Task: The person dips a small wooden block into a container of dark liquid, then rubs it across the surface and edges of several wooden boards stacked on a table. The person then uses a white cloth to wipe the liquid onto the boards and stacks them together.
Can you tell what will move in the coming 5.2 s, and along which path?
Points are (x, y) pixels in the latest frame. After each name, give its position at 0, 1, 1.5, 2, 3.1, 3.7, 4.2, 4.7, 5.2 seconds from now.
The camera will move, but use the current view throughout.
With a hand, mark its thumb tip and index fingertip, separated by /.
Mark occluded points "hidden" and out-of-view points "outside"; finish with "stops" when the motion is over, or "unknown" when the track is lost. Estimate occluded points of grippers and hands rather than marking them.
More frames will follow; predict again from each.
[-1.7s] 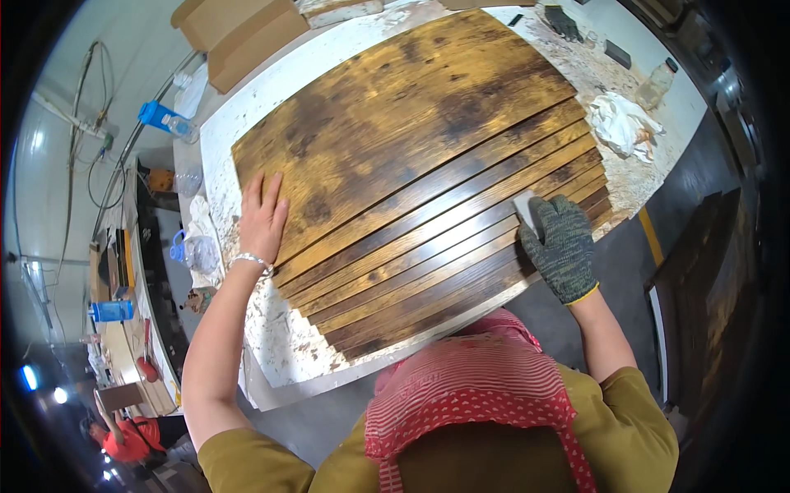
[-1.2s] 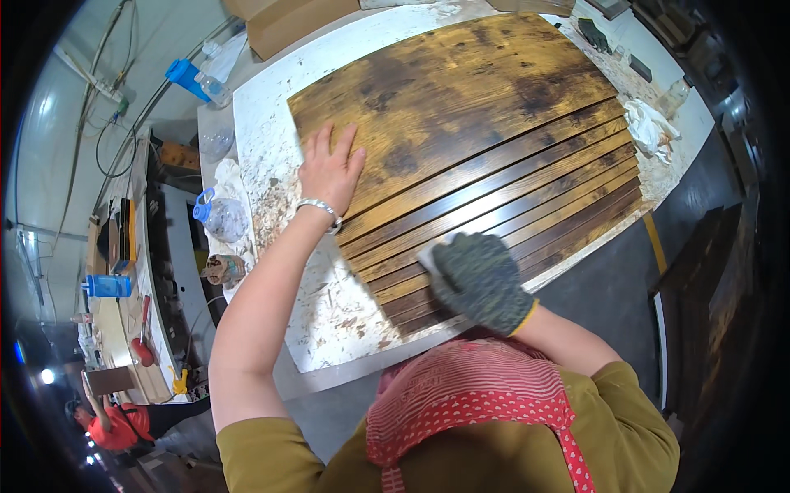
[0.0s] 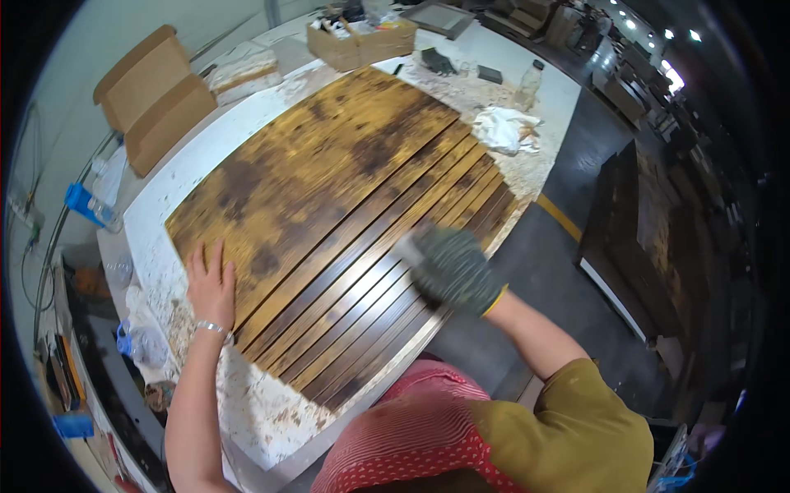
small pale block: (407, 250) (508, 173) (503, 186) (514, 178) (430, 269) (332, 363) (294, 391) (297, 401) (294, 383)
right hand: (415, 270)/(415, 249) (509, 179)/(514, 167) (509, 199)/(508, 181) (517, 184)/(521, 171) (442, 281)/(435, 267) (343, 377)/(343, 366) (303, 396)/(308, 386) (312, 416)/(304, 391) (309, 391)/(303, 378)

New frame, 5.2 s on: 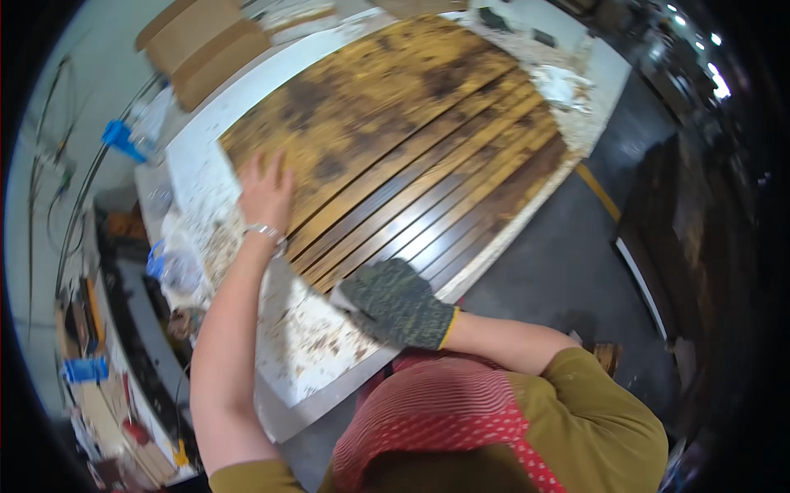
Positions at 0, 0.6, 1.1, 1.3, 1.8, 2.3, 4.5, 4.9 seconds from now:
small pale block: (343, 298) (504, 202) (566, 150) (556, 162) (563, 163) (569, 148) hidden hidden
left hand: (289, 172)/(278, 151) (270, 182)/(266, 160) (260, 189)/(253, 168) unknown
right hand: (357, 308)/(353, 293) (508, 212)/(508, 201) (569, 162)/(570, 143) (562, 173)/(564, 151) (574, 169)/(575, 153) (573, 158)/(571, 142) (499, 155)/(492, 140) (539, 105)/(552, 93)

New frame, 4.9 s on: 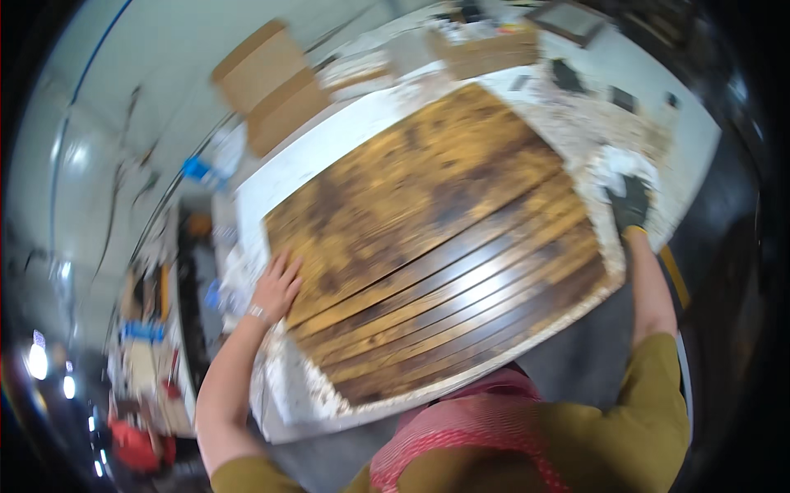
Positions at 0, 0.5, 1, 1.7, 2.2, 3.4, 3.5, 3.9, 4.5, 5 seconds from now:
stained white cloth: (623, 175) (438, 223) (589, 158) (292, 420) (349, 314) (448, 322) (472, 288) (360, 349) (479, 298) (632, 239)
left hand: (295, 285)/(297, 261) (305, 280)/(305, 256) (302, 281)/(306, 259) (301, 270)/(311, 251) (341, 246)/(336, 218) (324, 250)/(323, 223) (330, 248)/(327, 222) (341, 241)/(339, 213) (332, 244)/(330, 218) (322, 247)/(322, 222)
right hand: (606, 191)/(624, 175) (465, 258)/(464, 212) (570, 181)/(579, 163) (302, 407)/(293, 394) (351, 339)/(326, 322) (423, 346)/(413, 327) (473, 319)/(469, 297) (344, 372)/(339, 355) (481, 324)/(473, 304) (631, 240)/(641, 223)

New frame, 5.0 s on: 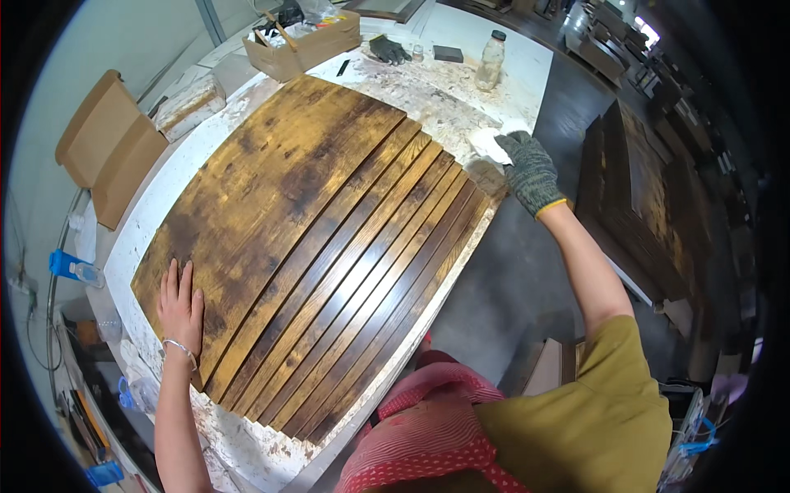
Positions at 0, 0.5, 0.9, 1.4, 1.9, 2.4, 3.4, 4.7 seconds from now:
stained white cloth: (496, 153) (484, 151) (326, 335) (286, 415) (395, 304) (465, 205) (445, 273) (417, 338)
right hand: (495, 156)/(499, 138) (489, 159)/(482, 142) (347, 357)/(316, 336) (309, 427)/(292, 422) (388, 335)/(379, 321) (467, 226)/(458, 213) (462, 287)/(448, 272) (421, 352)/(416, 331)

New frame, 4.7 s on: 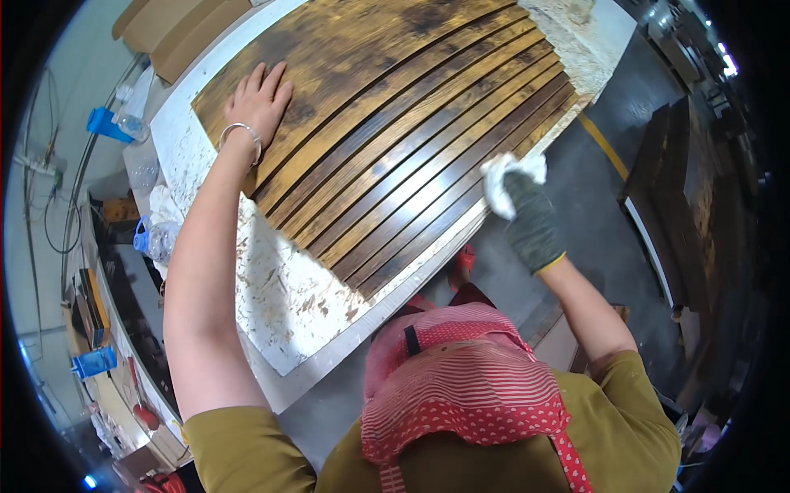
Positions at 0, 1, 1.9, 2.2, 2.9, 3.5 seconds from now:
stained white cloth: (509, 180) (427, 225) (397, 288) (427, 263) (474, 152) (570, 49)
left hand: (289, 88)/(279, 66) (288, 89)/(277, 67) (297, 83)/(287, 60) (294, 84)/(283, 61) (271, 108)/(266, 84) (265, 91)/(264, 74)
right hand: (498, 214)/(500, 187) (431, 255)/(422, 225) (390, 309)/(385, 296) (405, 303)/(394, 287) (518, 157)/(497, 142) outside

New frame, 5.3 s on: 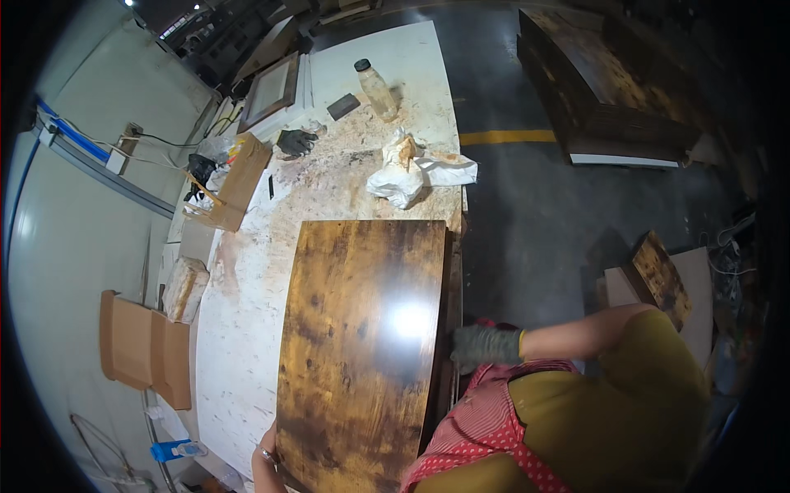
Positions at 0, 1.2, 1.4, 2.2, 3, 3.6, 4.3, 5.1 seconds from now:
stack of brown wooden boards: (364, 351) (323, 373) (329, 359) (329, 333) (340, 354) (352, 358) (344, 355) (338, 351)
left hand: (286, 409)/(305, 416) (294, 451)/(316, 437) (329, 452)/(346, 434) (247, 393)/(265, 374) (338, 432)/(342, 412) (381, 469)/(384, 446) (469, 441)/(418, 459) (456, 441)/(422, 455)
right hand: (466, 371)/(466, 362) (324, 322)/(337, 324) (327, 304)/(319, 305) (302, 274)/(308, 296) (376, 303)/(359, 296) (431, 303)/(402, 284) (480, 320)/(435, 295) (472, 315)/(443, 294)

